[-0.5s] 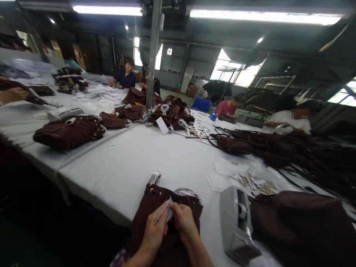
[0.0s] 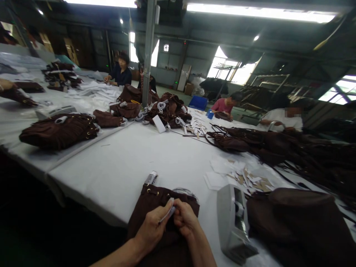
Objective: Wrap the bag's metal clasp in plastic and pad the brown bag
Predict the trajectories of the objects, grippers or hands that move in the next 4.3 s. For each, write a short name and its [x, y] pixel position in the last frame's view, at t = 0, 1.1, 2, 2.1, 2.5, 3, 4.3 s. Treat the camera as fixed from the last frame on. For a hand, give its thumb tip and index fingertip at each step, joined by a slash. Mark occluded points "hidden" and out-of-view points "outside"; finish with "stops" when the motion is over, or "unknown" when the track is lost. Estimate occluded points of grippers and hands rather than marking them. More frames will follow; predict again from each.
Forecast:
piece of clear tape: hidden hidden [247, 239] [244, 242] [258, 255] outside [174, 205]
left hand: [169, 213]/[174, 200] [177, 199]/[174, 209] [172, 205]/[170, 209] [172, 207]/[170, 211] [173, 207]/[170, 211] [174, 207]/[172, 208] [172, 211]/[173, 201]
right hand: [172, 199]/[177, 206] [178, 195]/[180, 208] [252, 238]/[246, 244] [249, 236]/[246, 244] [266, 257]/[261, 260] [241, 265]/outside [175, 203]/[177, 217]

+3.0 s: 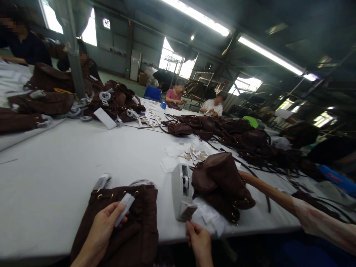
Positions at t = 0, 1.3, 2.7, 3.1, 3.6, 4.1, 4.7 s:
piece of clear tape: [187, 221] [128, 199] hidden hidden hidden hidden hidden
piece of clear tape: hidden hidden hidden hidden [192, 202] [195, 205] [191, 223]
left hand: [127, 202]/[128, 203] [125, 206]/[127, 196] [128, 206]/[129, 204] [123, 212]/[124, 218] [125, 217]/[126, 220] stops
right hand: [188, 219]/[187, 228] [128, 197]/[132, 209] [127, 197]/[129, 206] [126, 197]/[128, 205] [199, 196]/[194, 200] [197, 205]/[196, 206] [188, 218]/[187, 224]

